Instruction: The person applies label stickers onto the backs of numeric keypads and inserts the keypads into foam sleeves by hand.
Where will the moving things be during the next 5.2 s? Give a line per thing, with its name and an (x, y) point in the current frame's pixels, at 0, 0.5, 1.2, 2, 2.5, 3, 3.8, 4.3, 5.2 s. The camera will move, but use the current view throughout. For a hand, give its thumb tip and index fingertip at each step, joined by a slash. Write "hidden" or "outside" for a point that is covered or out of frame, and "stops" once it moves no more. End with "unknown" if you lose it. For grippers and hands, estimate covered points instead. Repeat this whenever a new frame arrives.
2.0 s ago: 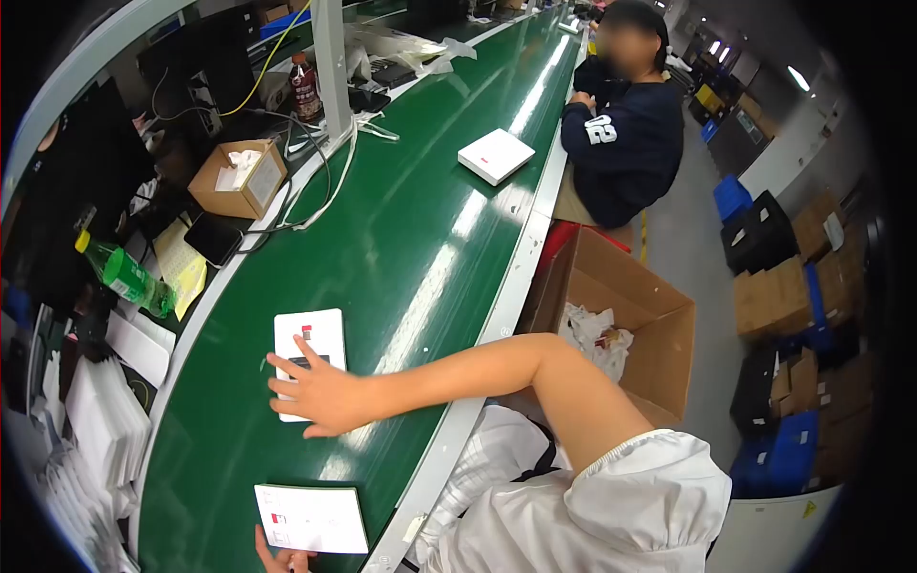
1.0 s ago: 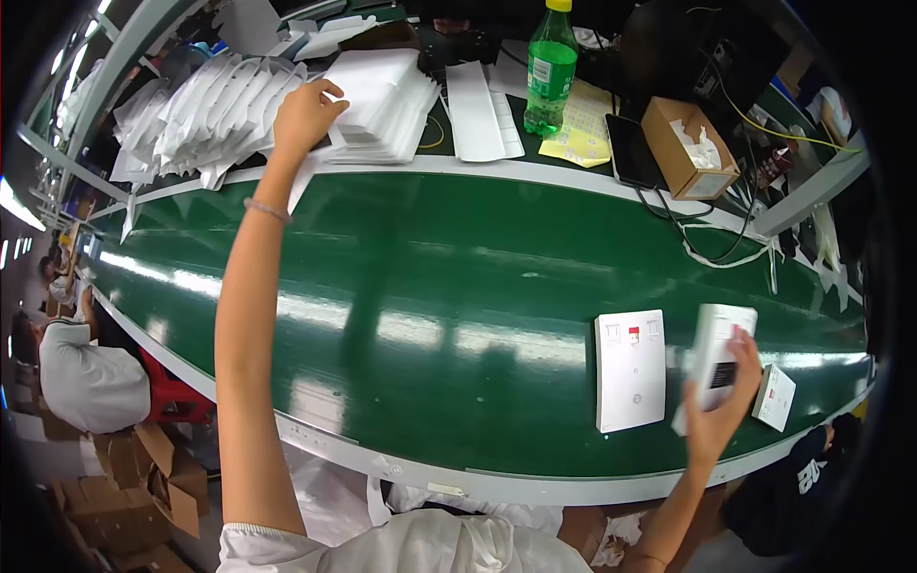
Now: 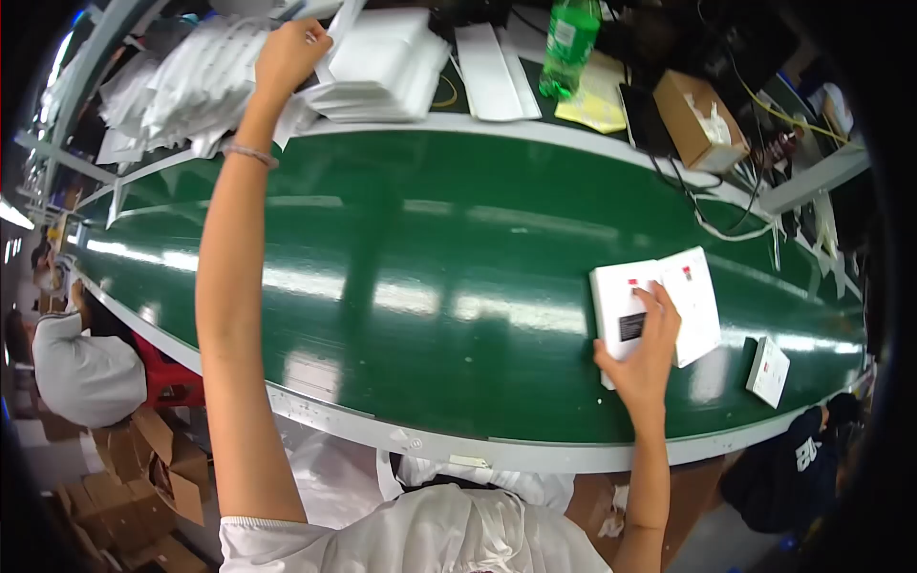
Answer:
white numeric keypad: (628, 318) (594, 367) (373, 324) (346, 288) (274, 267) hidden hidden hidden hidden
label backing strip: (294, 122) (306, 353) (274, 370) (262, 388) (288, 385) (474, 365) (494, 384) (500, 385) (502, 379)
white foam sleeve: (341, 32) (400, 280) (336, 261) (311, 269) (260, 271) (197, 269) stops
black label sticker: hidden hidden hidden hidden hidden hidden (519, 320) (527, 320) (539, 305)
left hand: (322, 42)/(321, 44) (372, 327)/(362, 329) (331, 332)/(322, 342) (318, 341)/(309, 342) (290, 332)/(289, 334) (474, 295)/(485, 295) (508, 331)/(505, 331) (510, 331)/(502, 326) (506, 337)/(491, 339)
right hand: (606, 345)/(638, 292) (660, 385)/(610, 318) (404, 316)/(387, 297) (349, 293)/(359, 280) (304, 290)/(306, 271) (498, 347)/(515, 308) (546, 333)/(547, 326) (561, 322)/(561, 320) (572, 316)/(569, 304)

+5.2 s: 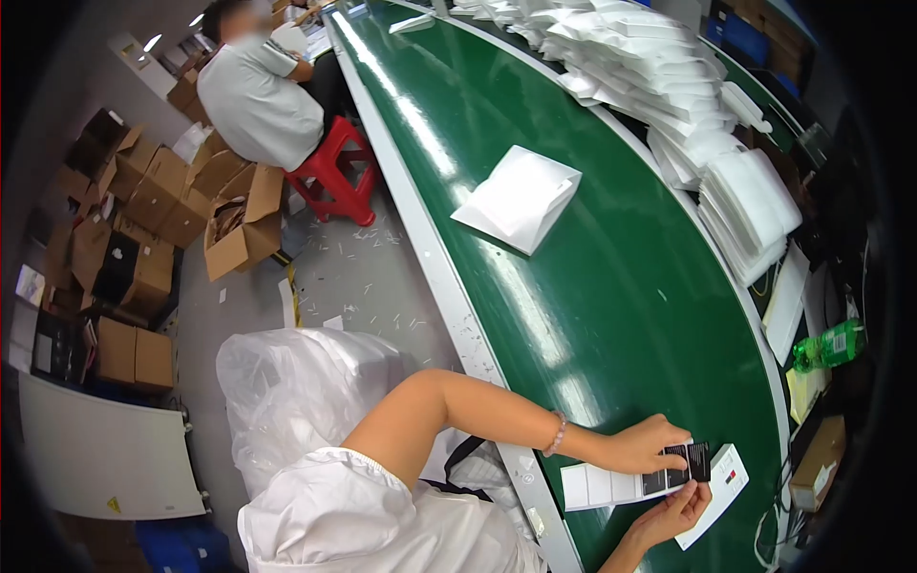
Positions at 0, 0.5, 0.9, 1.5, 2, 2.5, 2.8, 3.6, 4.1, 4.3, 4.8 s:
white numeric keypad: (718, 491) (718, 491) (718, 491) (718, 491) (710, 493) (687, 491) (695, 481) (694, 491) (691, 491) (689, 496) (691, 506)
label backing strip: (630, 480) (628, 478) (618, 213) (467, 62) (640, 398) (617, 440) (604, 431) (627, 448) (648, 452) (645, 456) (651, 468)
black label sticker: (698, 461) (693, 466) (722, 520) (741, 568) (754, 383) (706, 495) (691, 504) (693, 508) (691, 504) (691, 506) (693, 516)
left hand: (677, 462)/(667, 454) (674, 466)/(663, 458) (635, 213)/(616, 161) (502, 89)/(515, 93) (650, 359)/(657, 371) (656, 495)/(680, 445) (655, 493)/(687, 432) (660, 497)/(691, 441) (664, 500)/(700, 442) (657, 502)/(699, 450) (659, 512)/(703, 461)
right hand: (694, 484)/(698, 476) (689, 487)/(695, 482) (715, 545)/(736, 543) outside (725, 441)/(754, 414) (712, 508)/(711, 509) (699, 514)/(700, 516) (703, 511)/(706, 512) (700, 510)/(701, 513) (700, 513)/(700, 515) (701, 522)/(703, 523)

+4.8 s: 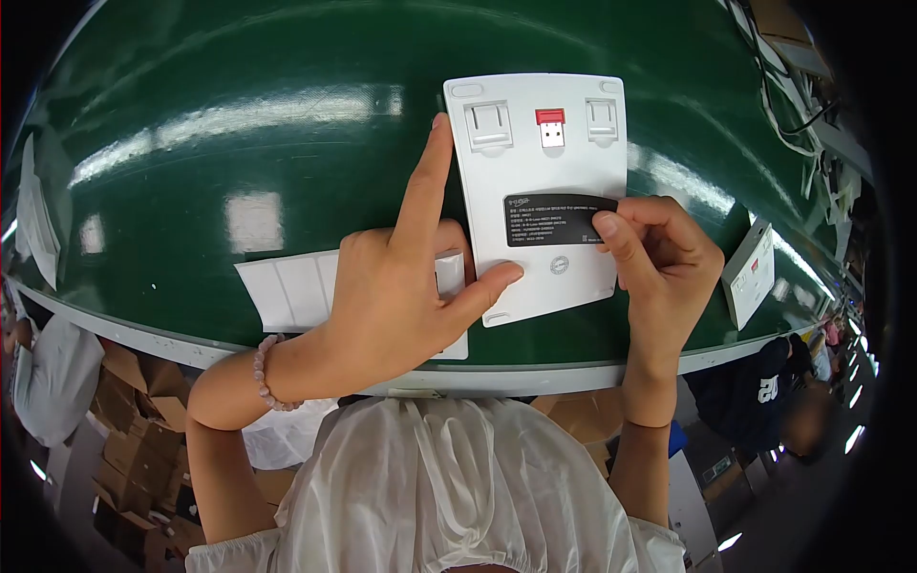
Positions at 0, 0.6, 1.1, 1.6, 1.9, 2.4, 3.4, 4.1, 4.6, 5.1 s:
white numeric keypad: (540, 196) (567, 199) (524, 216) (542, 208) (558, 208) (644, 224) (670, 239) (646, 315) (446, 89) (368, 80)
label backing strip: (318, 291) (358, 291) (279, 332) (282, 340) (213, 349) (34, 243) hidden (134, 367) (246, 343) (230, 366)
white foam sleeve: (28, 184) (28, 184) (28, 184) (28, 184) (28, 184) (17, 204) (256, 173) (285, 55) (250, 69) (197, 98)
black label sticker: (559, 221) (593, 224) (537, 251) (550, 242) (553, 268) (613, 289) (683, 316) hidden hidden hidden
left hand: (476, 268)/(440, 130) (515, 270)/(487, 133) (455, 305)/(401, 154) (486, 308)/(393, 149) (348, 328)/(304, 202) unknown
right hand: (592, 220)/(601, 217) (623, 224)/(633, 221) (575, 254)/(591, 251) (571, 213)/(628, 160) (550, 254)/(658, 138) (549, 298)/(604, 177) (649, 335)/(673, 280) (720, 427)/(698, 320) (607, 93)/(424, 9) (476, 137)/(392, 112)

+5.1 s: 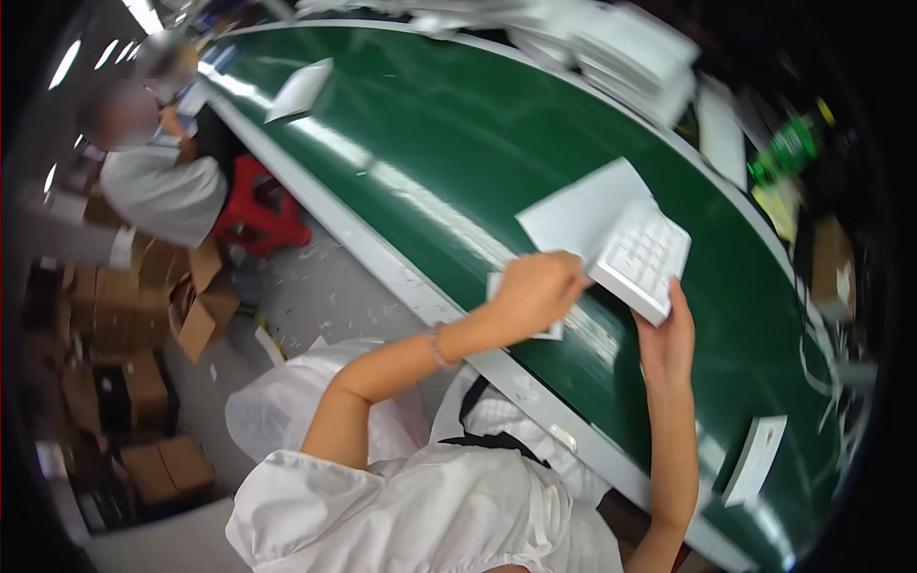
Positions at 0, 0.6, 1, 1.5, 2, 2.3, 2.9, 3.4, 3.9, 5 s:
white numeric keypad: (640, 261) (620, 252) hidden hidden hidden hidden hidden hidden hidden hidden
white numeric keypad: (755, 460) (755, 460) (755, 460) (755, 460) (755, 460) (755, 460) (755, 460) (755, 460) (742, 463) (700, 431)
label backing strip: (516, 308) (492, 301) (537, 320) (678, 372) (691, 388) (689, 393) (706, 408) (671, 414) (695, 442) (629, 402)
white foam sleeve: (580, 212) (586, 219) (540, 182) stops
black label sticker: hidden hidden hidden hidden (724, 360) (727, 361) (743, 370) (790, 382) (781, 489) (717, 442)
left hand: (576, 283)/(562, 286) (564, 284)/(560, 280) (589, 306)/(589, 302) (732, 320)/(719, 333) (716, 357)/(714, 350) (729, 357)/(727, 354) (730, 385)/(735, 369) (718, 371)/(724, 356) (724, 393)/(734, 391) (677, 443)/(677, 429)
right hand: (671, 283)/(651, 272) (613, 283)/(609, 267) (589, 232)/(587, 247) (695, 367)/(699, 351) (732, 366)/(737, 359) (724, 373)/(726, 372) (750, 384)/(748, 383) (767, 421)/(777, 405) (728, 494)/(773, 491) (726, 450)/(727, 450)

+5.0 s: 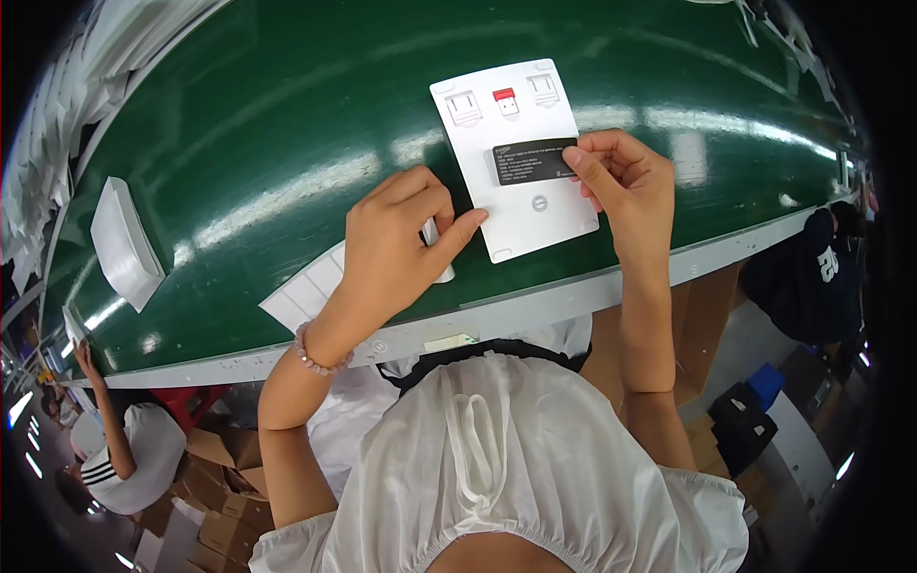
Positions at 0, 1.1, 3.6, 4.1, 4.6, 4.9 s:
white numeric keypad: (516, 160) hidden (499, 165) (505, 164) (512, 162) (497, 163)
label backing strip: (322, 284) hidden (359, 261) (369, 258) (381, 254) (360, 264)
black label sticker: (536, 160) (523, 169) (507, 166) (515, 165) (523, 161) (505, 163)
right hand: (565, 156)/(570, 153) (548, 158)/(554, 156) (535, 160)/(540, 152) (539, 159)/(545, 152) (543, 157)/(550, 146) (543, 152)/(558, 109)

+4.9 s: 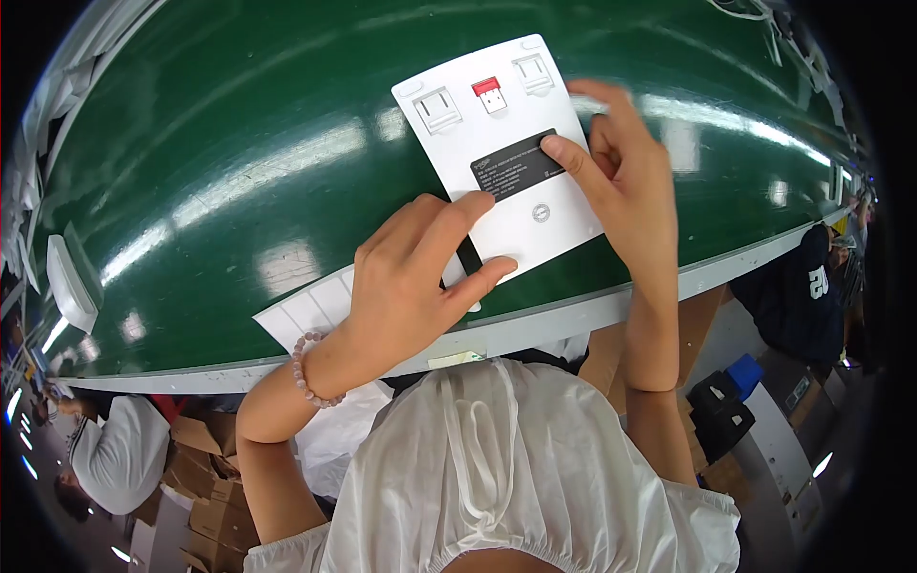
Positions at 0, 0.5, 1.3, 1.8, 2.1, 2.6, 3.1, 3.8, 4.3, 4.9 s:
white numeric keypad: (500, 158) (494, 155) (730, 82) (723, 74) (708, 67) (679, 65) (549, 214) (374, 263) (228, 188) (202, 234)
label backing strip: (321, 304) (314, 313) (76, 65) (76, 88) (76, 80) (238, 282) (331, 288) (307, 311) (303, 303) (244, 347)
white foam sleeve: hidden hidden hidden hidden hidden (95, 65) (219, 177) (191, 214) (165, 272) (137, 307)
black label sticker: (517, 166) hidden hidden hidden (719, 100) (697, 88) hidden hidden hidden hidden
left hand: (501, 258)/(488, 211) (475, 245)/(459, 230) unknown
right hand: (567, 154)/(592, 98) (446, 133)/(420, 52) (677, 95)/(688, 24) (671, 95)/(677, 22) (689, 122)/(711, 41) (675, 127)/(707, 46) (682, 178)/(521, 144) (388, 181)/(316, 204) (235, 155)/(237, 152) (209, 216)/(215, 211)

